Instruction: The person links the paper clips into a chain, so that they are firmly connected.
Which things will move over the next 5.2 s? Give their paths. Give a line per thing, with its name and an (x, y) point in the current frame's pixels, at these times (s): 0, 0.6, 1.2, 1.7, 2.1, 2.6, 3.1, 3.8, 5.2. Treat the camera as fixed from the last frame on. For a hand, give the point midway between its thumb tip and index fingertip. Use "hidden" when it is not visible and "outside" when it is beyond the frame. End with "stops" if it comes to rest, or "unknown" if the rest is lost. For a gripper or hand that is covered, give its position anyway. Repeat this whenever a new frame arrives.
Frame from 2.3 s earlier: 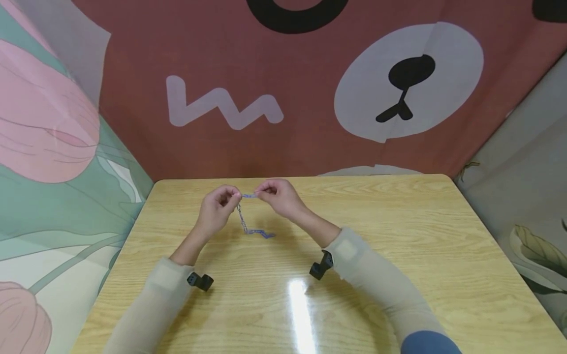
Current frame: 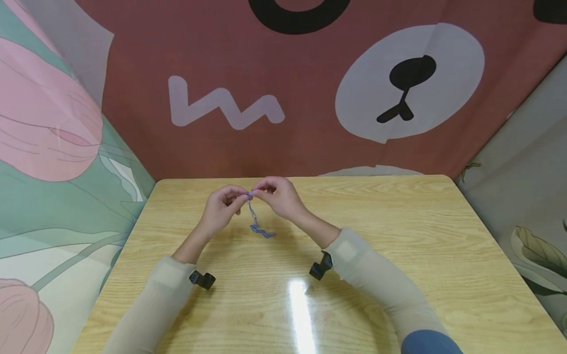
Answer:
blue paper clip chain: (255, 221) (250, 223) (244, 222) (240, 224) (239, 225) (239, 227) (242, 228) (250, 222) (272, 213)
left hand: (249, 196) (246, 195) (232, 191) (224, 193) (221, 194) (222, 195) (222, 195) (223, 194) (253, 187)
right hand: (254, 193) (254, 192) (266, 203) (269, 229) (271, 235) (274, 231) (278, 225) (283, 213) (294, 188)

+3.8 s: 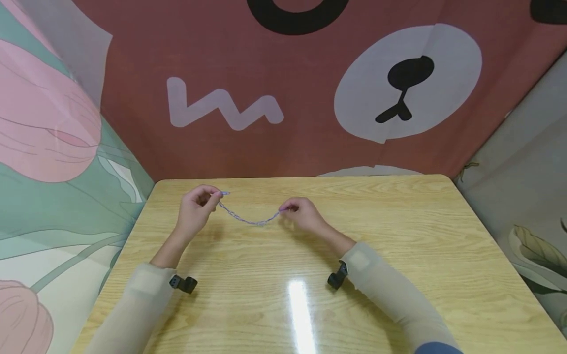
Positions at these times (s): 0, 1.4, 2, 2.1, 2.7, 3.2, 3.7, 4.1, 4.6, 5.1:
blue paper clip chain: (249, 222) (271, 214) (281, 207) (282, 207) (283, 206) (285, 206) (289, 210) (299, 213) (305, 213) (306, 207)
left hand: (223, 195) (252, 187) (271, 186) (274, 186) (279, 188) (278, 189) (282, 194) (293, 201) (300, 198) (303, 190)
right hand: (282, 213) (293, 189) (290, 184) (288, 184) (286, 186) (289, 189) (296, 191) (307, 194) (313, 193) (315, 188)

